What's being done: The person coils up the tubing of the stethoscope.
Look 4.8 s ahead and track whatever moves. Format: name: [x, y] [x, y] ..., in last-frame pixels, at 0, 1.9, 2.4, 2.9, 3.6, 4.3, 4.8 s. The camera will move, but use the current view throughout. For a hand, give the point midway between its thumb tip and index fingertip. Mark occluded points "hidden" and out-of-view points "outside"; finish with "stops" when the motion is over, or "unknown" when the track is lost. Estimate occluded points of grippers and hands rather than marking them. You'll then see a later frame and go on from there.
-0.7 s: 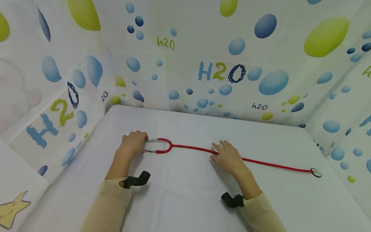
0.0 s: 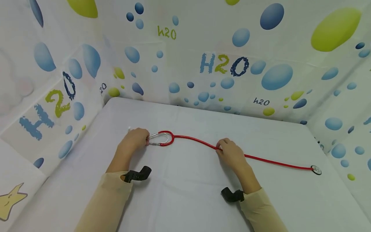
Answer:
red stethoscope: [206, 144] [205, 153] [211, 155] [212, 140] [201, 131] [199, 135] [205, 147]
left hand: [142, 144] [185, 150] [194, 150] [193, 139] [187, 130] [183, 133] [190, 143]

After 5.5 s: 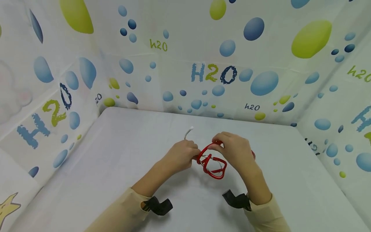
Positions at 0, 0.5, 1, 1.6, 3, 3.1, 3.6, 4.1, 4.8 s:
red stethoscope: [207, 160] [209, 157] [203, 142] [191, 128] [194, 149] [195, 150] [203, 162] [204, 158] [198, 138]
left hand: [194, 157] [197, 152] [189, 139] [176, 128] unknown
right hand: [207, 146] [212, 141] [206, 141] [197, 149] [195, 161] [196, 159] [199, 152] [204, 147] [200, 145]

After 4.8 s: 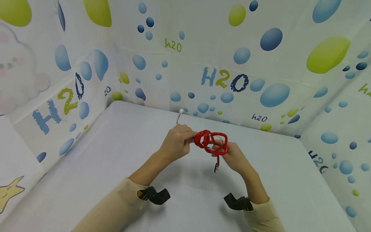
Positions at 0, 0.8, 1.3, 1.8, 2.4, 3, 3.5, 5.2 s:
red stethoscope: [206, 140] [196, 129] [192, 131] [194, 139] [199, 142] [200, 140] stops
left hand: [191, 136] [181, 128] [179, 131] [180, 139] [188, 143] [188, 138] [188, 138] [192, 140]
right hand: [207, 147] [196, 154] [190, 158] [189, 157] [200, 144] [204, 143] [200, 146] [207, 141]

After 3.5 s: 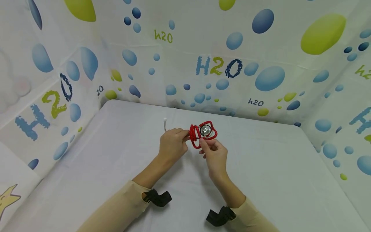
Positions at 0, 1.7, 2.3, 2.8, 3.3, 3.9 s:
red stethoscope: [196, 134] [199, 133] [198, 132] [195, 133] [205, 135] [215, 138]
right hand: [197, 141] [204, 136] [203, 138] [207, 138] [234, 131] [243, 127]

